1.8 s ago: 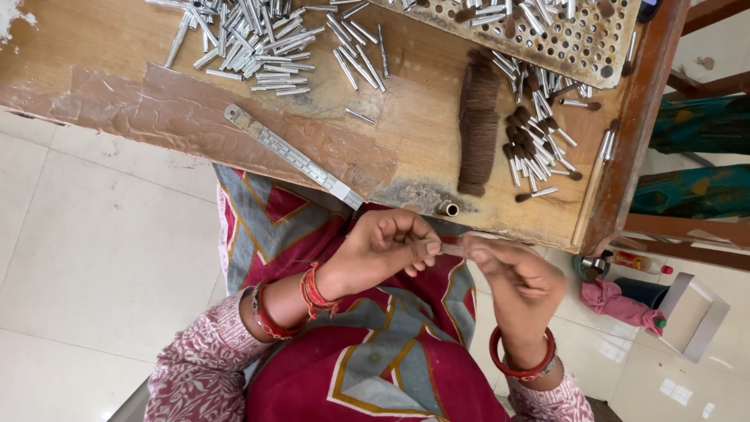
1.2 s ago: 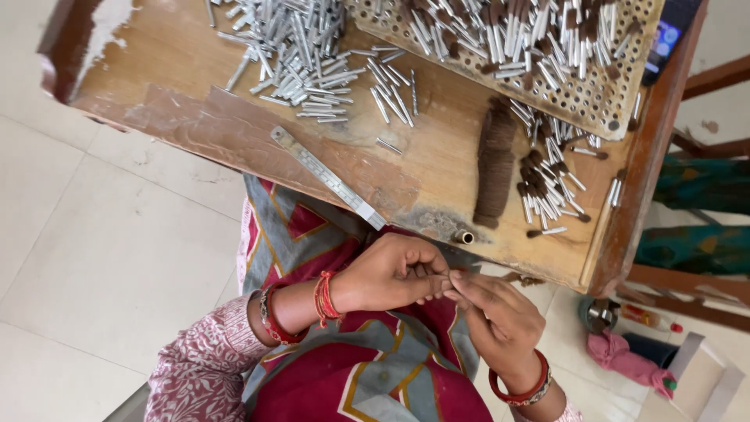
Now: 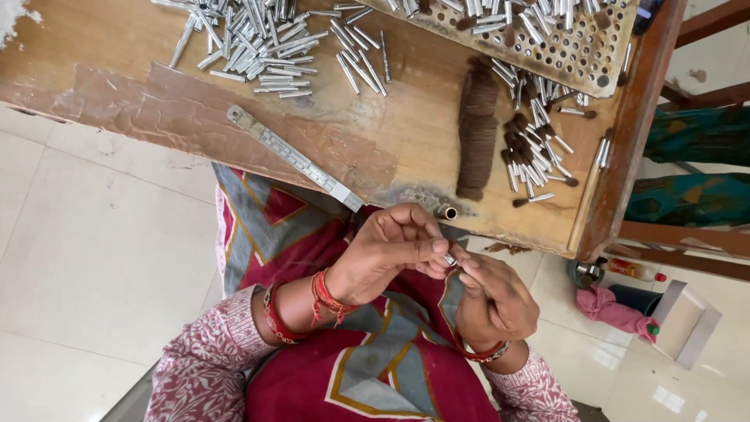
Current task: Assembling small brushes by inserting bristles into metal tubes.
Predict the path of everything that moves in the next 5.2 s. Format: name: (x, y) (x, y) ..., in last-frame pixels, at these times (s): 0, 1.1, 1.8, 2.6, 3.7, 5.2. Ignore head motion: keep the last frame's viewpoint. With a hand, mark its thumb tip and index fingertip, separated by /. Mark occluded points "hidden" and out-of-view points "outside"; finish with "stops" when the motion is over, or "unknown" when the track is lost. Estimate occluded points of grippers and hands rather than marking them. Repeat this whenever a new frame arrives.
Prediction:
thin wooden stick: (584, 197) (584, 197) (584, 197) (584, 197) (601, 175) (471, 266)
silver metal tube: (446, 256) (444, 248) (446, 255) (442, 252) (416, 214) (440, 216)
tuft of brown bristles: (458, 266) (456, 259) (465, 269) (459, 261) (431, 228) hidden
left hand: (434, 242)/(436, 237) (433, 240)/(430, 234) (432, 247)/(433, 241) (429, 249)/(430, 242) (410, 216)/(413, 207) (431, 224)/(431, 215)
right hand: (468, 267)/(472, 260) (458, 261)/(461, 243) (439, 272)/(477, 220) (458, 274)/(476, 248) (573, 191)/(596, 174) (467, 261)/(463, 235)

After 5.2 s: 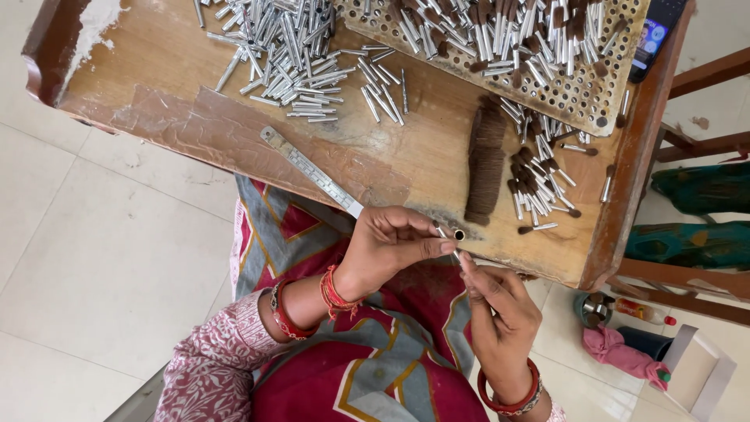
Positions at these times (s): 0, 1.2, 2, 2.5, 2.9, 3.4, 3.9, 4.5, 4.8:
thin wooden stick: (475, 285) (590, 215) stops
silver metal tube: (446, 239) (458, 267) (442, 265) (395, 241) (387, 238) (403, 247) (454, 255) (462, 269) (472, 275)
tuft of brown bristles: hidden (469, 263) (416, 243) (385, 231) (375, 228) (391, 235) (458, 250) (467, 264) (476, 270)
left hand: (439, 245)/(439, 237) (453, 278)/(454, 266) (422, 287)/(435, 276) (348, 233)/(350, 209) (338, 231)/(352, 203) (359, 236)/(359, 210) (447, 266)/(450, 252) (457, 281)/(455, 271) (466, 284)/(466, 273)
right hand: (471, 283)/(468, 257) (468, 270)/(469, 260) (443, 275)/(445, 270) (400, 251)/(401, 236) (393, 249)/(392, 234) (409, 256)/(410, 242) (454, 277)/(467, 265) (470, 267)/(469, 260) (478, 270)/(480, 265)

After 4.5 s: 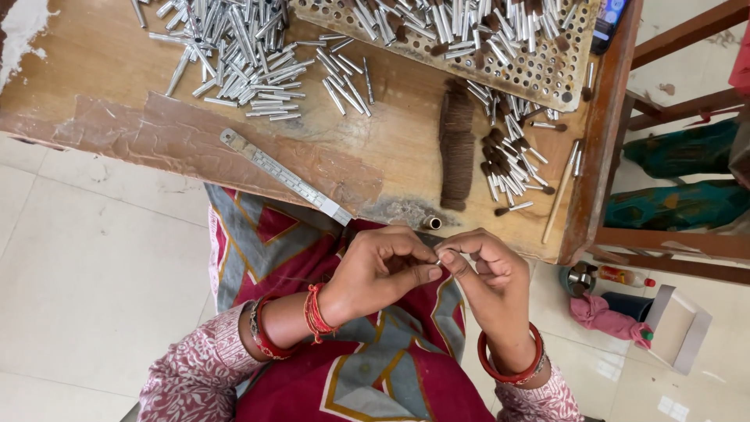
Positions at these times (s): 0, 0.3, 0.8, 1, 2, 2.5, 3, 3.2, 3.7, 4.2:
tuft of brown bristles: hidden hidden hidden (460, 223) (466, 227) (457, 230) (451, 238) (447, 252) (455, 275) (435, 243)
left hand: (435, 273)/(432, 263) (443, 275)/(443, 264) (463, 181)/(483, 165) (461, 185)/(467, 180) (460, 205)/(501, 140) (461, 192)/(503, 135) (413, 227)/(414, 209) (432, 264)/(432, 245) (440, 269)/(439, 271) (416, 240)/(417, 232)
right hand: (448, 257)/(446, 250) (456, 260)/(457, 254) (510, 235)/(492, 216) (488, 241)/(465, 221) (472, 233)/(467, 222) (458, 238)/(462, 227) (453, 249)/(452, 237) (453, 262)/(452, 251) (441, 283)/(453, 259) (470, 256)/(475, 249)

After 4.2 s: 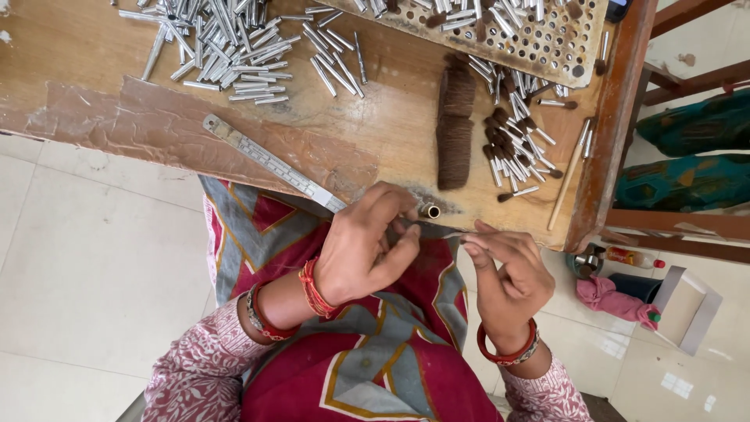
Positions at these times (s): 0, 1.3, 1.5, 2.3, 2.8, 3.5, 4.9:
small brass cylinder mould: (431, 211) (435, 229) (435, 238) (444, 221) stops
tuft of brown bristles: (429, 230) hidden hidden (444, 218) stops
left hand: (409, 227)/(409, 219) (423, 237)/(427, 199) (421, 243)/(432, 200) (301, 65)/(318, 59) (321, 90)/(327, 70) (433, 241)/(429, 211) (426, 231)/(432, 213)
right hand: (466, 242)/(471, 236) (437, 253)/(449, 216) (438, 252)/(464, 211) (442, 228)/(446, 212) (438, 225)/(441, 210) stops

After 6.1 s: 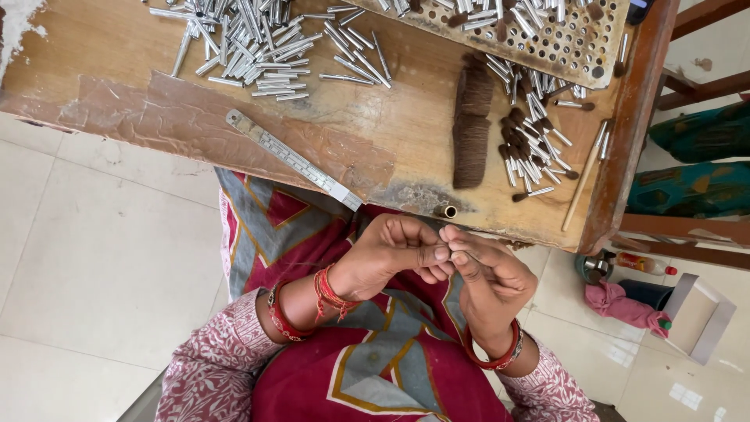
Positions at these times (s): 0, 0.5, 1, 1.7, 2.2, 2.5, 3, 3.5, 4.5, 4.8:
tuft of brown bristles: (450, 249) (453, 253) (434, 260) (443, 250) (451, 245) (455, 256) (449, 261) (454, 247) (460, 253) (461, 251)
silver metal tube: hidden hidden hidden hidden (432, 237) (441, 248) (436, 252) (438, 240) stops
left hand: (438, 251)/(446, 253) (433, 250)/(434, 251) (430, 267)/(429, 266) (309, 109)/(308, 105) (418, 230)/(427, 225) (430, 239)/(430, 236) (425, 239)/(427, 237) (426, 233)/(426, 229) (428, 241)/(427, 232) (428, 241)/(428, 231)
right hand: (460, 255)/(461, 242) (448, 264)/(454, 230) (446, 273)/(438, 257) (454, 259)/(455, 247) (461, 248)/(462, 242) (462, 254)/(466, 246) (453, 257)/(456, 249) (454, 252)/(457, 231) (454, 259)/(458, 233) (458, 258)/(461, 237)

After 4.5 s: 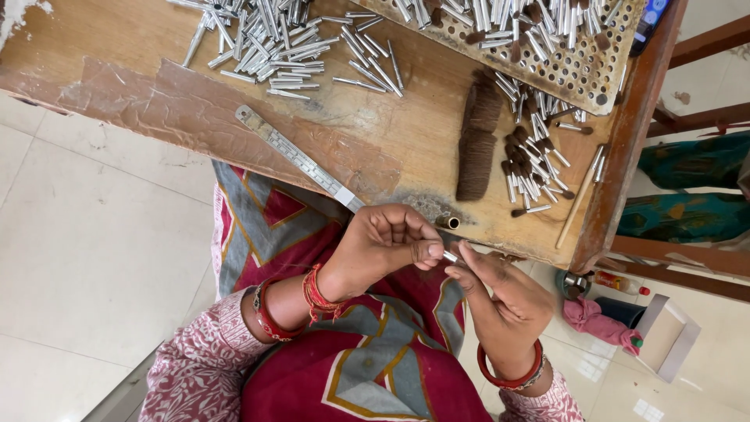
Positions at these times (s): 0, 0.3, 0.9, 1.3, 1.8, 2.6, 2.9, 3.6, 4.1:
thin wooden stick: (579, 197) (579, 197) (579, 197) (579, 197) (579, 197) (488, 263) (480, 270) (582, 217) (588, 183)
tuft of brown bristles: (463, 264) (464, 262) (463, 253) (460, 261) (442, 241) hidden hidden hidden (467, 230)
silver metal tube: (444, 253) (445, 254) (444, 247) (441, 253) (425, 227) (428, 198) (437, 208) (444, 210) (458, 234)
left hand: (432, 250)/(431, 241) (432, 250)/(432, 240) (432, 246)/(429, 238) (431, 251)/(426, 243) (421, 230)/(426, 220) (422, 203)/(423, 193) (430, 214)/(429, 203) (440, 224)/(444, 207) (454, 246)/(450, 232)
right hand: (456, 270)/(462, 244) (461, 268)/(466, 248) (442, 281)/(475, 244) (452, 279)/(488, 242) (560, 222)/(570, 207) (482, 263)/(482, 237) (468, 260)/(467, 237) (572, 234)/(579, 196) (464, 242)/(468, 226)

